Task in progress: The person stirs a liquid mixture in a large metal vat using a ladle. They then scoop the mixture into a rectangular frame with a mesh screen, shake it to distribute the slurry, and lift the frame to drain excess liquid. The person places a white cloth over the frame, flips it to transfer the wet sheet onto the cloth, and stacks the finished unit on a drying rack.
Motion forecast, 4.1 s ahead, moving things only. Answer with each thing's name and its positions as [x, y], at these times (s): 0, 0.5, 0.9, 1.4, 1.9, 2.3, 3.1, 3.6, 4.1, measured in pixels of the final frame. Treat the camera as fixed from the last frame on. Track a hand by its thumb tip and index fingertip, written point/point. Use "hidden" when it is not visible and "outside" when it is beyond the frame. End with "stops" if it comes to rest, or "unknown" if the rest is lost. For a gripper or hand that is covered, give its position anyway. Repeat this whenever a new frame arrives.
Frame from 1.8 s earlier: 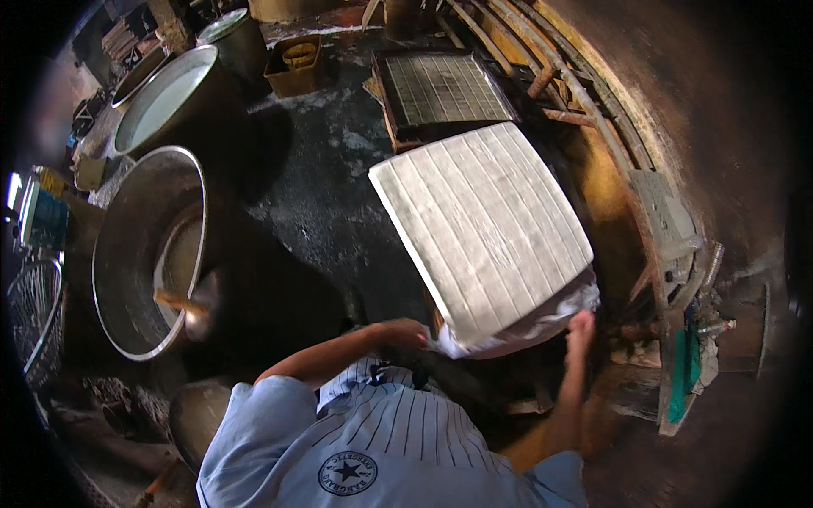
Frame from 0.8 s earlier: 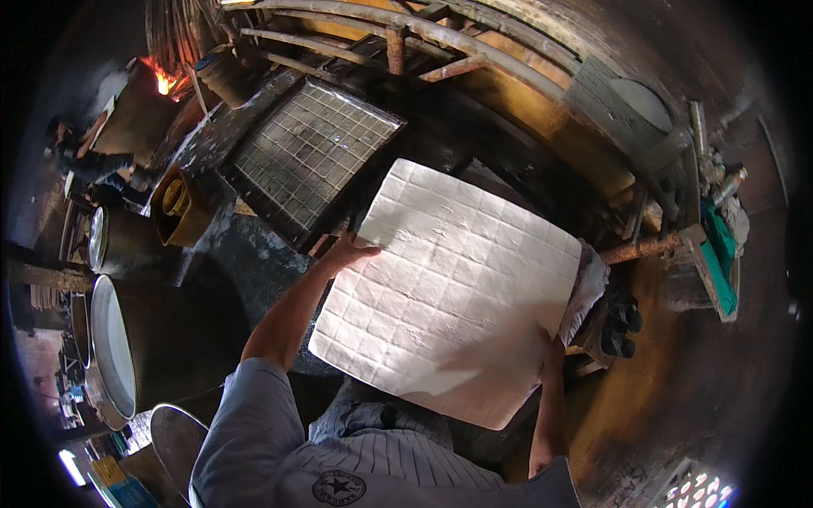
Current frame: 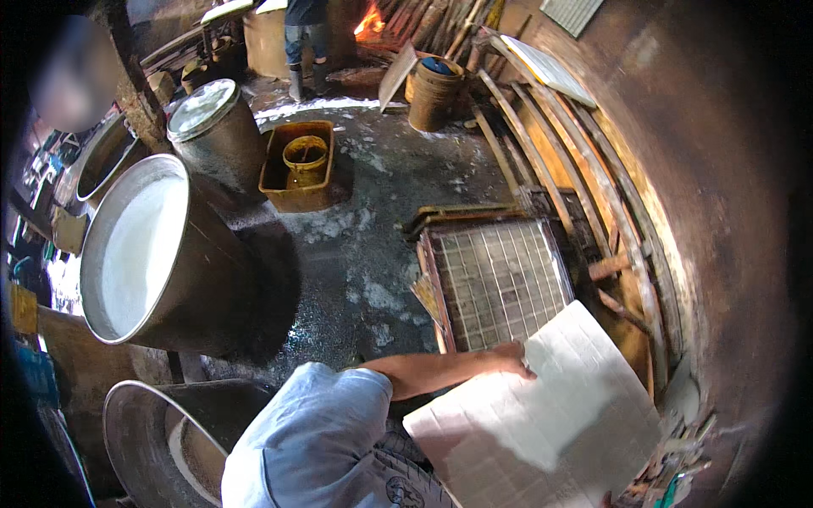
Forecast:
white grid-marked tofu slab on a board: [540, 419] [443, 182] [378, 82] [315, 42] [257, 43] [204, 48] [151, 66] [143, 73] [134, 78]
left hand: [529, 378]/[512, 368] [410, 146]/[392, 149] [334, 68]/[323, 79] [281, 46]/[277, 54] [233, 52]/[230, 67] [185, 56]/[182, 67] [128, 87]/[128, 91] [125, 84]/[124, 95] [118, 89]/[118, 97]
right hand: [601, 452]/[601, 451] [547, 212]/[548, 218] [445, 67]/[447, 72] [352, 13]/[352, 15] [274, 18]/[275, 21] [218, 29]/[219, 30] [158, 55]/[161, 58] [160, 54]/[160, 55] [149, 57]/[151, 58]

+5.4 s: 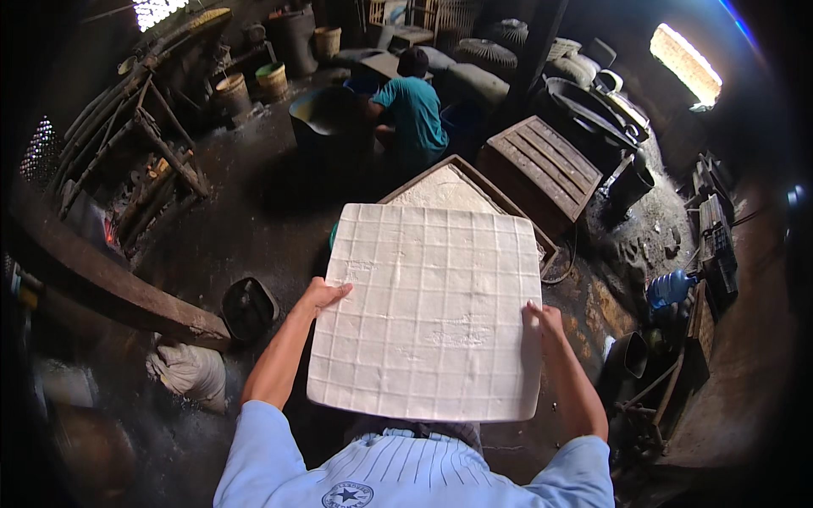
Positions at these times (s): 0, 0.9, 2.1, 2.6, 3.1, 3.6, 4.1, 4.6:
white grid-marked tofu slab on a board: [428, 309] [478, 284] [387, 279] [387, 279] hidden hidden hidden hidden
left hand: [353, 289]/[342, 291] [433, 301]/[392, 303] [256, 363]/[251, 358] outside outside outside unknown
right hand: [529, 304]/[528, 314] [582, 252]/[584, 260] [541, 280]/[542, 281] [397, 444]/[402, 447] [137, 440]/[138, 438] [138, 503]/[140, 501] unknown

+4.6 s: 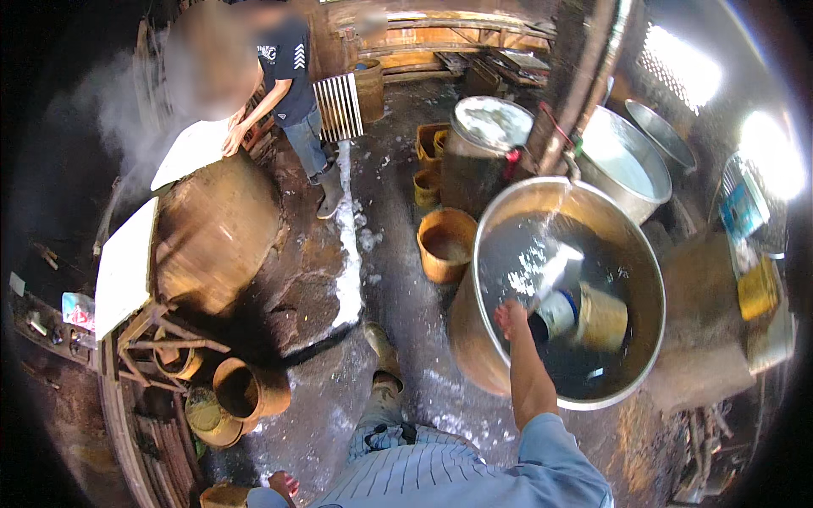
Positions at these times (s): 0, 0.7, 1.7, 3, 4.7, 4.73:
dark wooden press board with battens: hidden [461, 96] [461, 96] [457, 89] [537, 109] [538, 108]
left hand: [283, 474]/[287, 478] [382, 138]/[386, 141] [416, 40]/[423, 45] [453, 87]/[454, 90] [533, 108]/[531, 108] [533, 107]/[531, 107]
right hand: [495, 304]/[490, 307] [453, 149]/[448, 148] [416, 50]/[419, 52] [467, 93]/[467, 99] [601, 114]/[601, 118] [601, 115]/[601, 119]

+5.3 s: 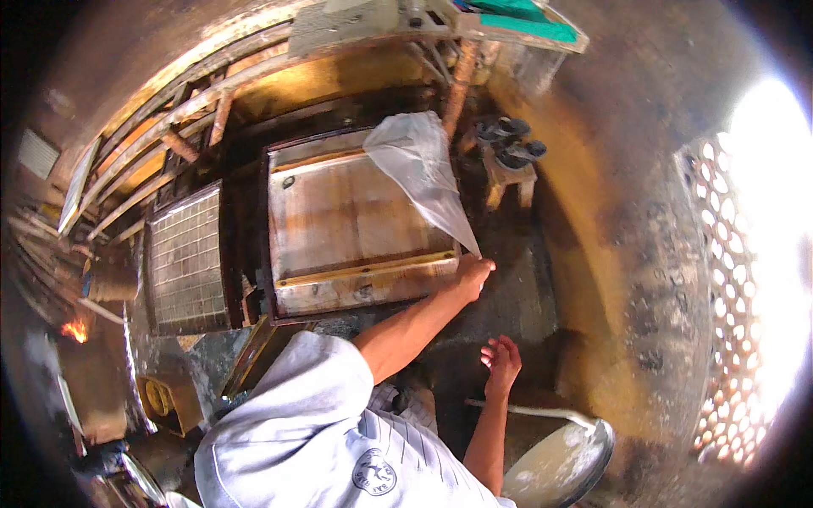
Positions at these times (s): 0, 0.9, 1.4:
white cloth: [419, 171] [415, 196] [413, 199]
left hand: [489, 264]/[483, 264] [400, 278]/[402, 275] [398, 272]/[399, 265]
right hand: [503, 345]/[502, 338] [434, 277]/[431, 262] [434, 274]/[432, 260]

